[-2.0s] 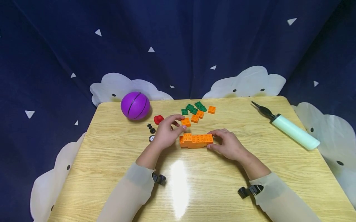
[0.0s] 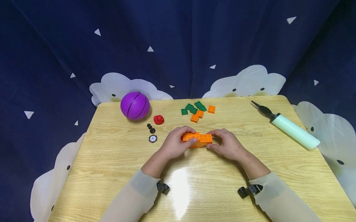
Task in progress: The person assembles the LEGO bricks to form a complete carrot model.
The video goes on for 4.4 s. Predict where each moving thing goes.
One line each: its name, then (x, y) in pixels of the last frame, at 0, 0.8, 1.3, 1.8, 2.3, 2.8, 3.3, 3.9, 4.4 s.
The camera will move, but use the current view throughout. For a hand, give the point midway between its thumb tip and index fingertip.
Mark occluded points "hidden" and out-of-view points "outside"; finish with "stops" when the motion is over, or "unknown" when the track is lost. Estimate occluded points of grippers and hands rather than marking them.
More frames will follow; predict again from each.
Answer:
small orange LEGO brick: (195, 119) (195, 119) (195, 119) (195, 119) (195, 119) (195, 119) (195, 119) (196, 121) (200, 124)
left hand: (197, 136) (198, 137) (191, 137) (182, 140) stops
right hand: (209, 140) (209, 140) (208, 140) (207, 140) (209, 134) (205, 126) (200, 122) (199, 124) (203, 126)

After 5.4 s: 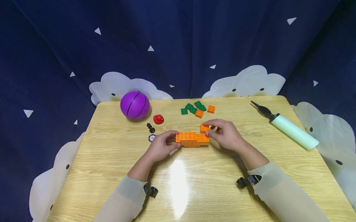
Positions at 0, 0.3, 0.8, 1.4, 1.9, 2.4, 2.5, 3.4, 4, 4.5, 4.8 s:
small orange LEGO brick: (204, 128) (205, 131) (202, 134) (201, 135) (201, 135) (201, 135) (201, 135) (202, 135) stops
right hand: (206, 129) (206, 131) (203, 134) (202, 136) (202, 137) (202, 137) (202, 137) (203, 121) (202, 116) stops

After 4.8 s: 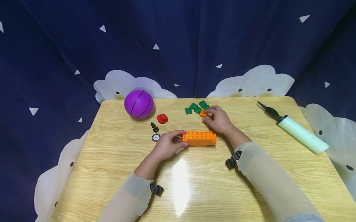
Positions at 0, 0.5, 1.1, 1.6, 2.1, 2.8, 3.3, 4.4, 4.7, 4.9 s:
small orange LEGO brick: (204, 114) (206, 117) (209, 120) (208, 122) (203, 124) (198, 133) stops
right hand: (205, 116) (208, 118) (211, 121) (210, 122) (205, 123) (199, 131) (198, 134) stops

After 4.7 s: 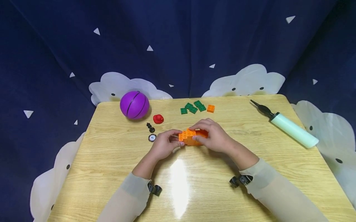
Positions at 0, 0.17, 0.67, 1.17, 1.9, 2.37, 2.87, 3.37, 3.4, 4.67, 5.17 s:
small orange LEGO brick: (211, 109) (211, 109) (211, 109) (211, 109) (211, 109) (211, 109) (211, 110) (213, 111) (213, 111) (209, 123) (204, 129)
right hand: (193, 134) (193, 134) (199, 124) (204, 117) (210, 110) (212, 108) (213, 109) (215, 110) (215, 111) (211, 123) (206, 129)

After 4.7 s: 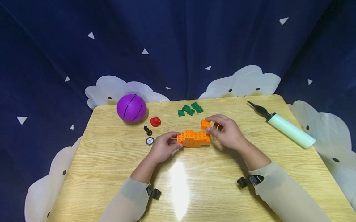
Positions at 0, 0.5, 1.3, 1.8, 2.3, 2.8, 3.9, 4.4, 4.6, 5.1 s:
small orange LEGO brick: (205, 125) (201, 131) stops
right hand: (208, 124) (203, 131) (200, 134) (200, 135) (201, 135) (203, 129) (203, 114) (200, 112) (200, 113) (202, 116)

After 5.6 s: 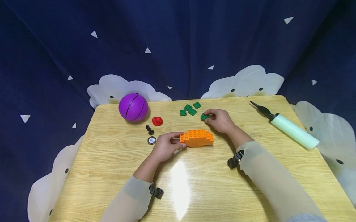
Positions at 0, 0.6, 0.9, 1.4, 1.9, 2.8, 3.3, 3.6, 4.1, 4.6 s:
green LEGO piece: (205, 117) (207, 118) (209, 119) (209, 124) (208, 130) stops
right hand: (206, 117) (208, 118) (210, 119) (211, 124) (209, 130) (206, 134) (206, 133) (206, 128) (207, 117) (202, 116)

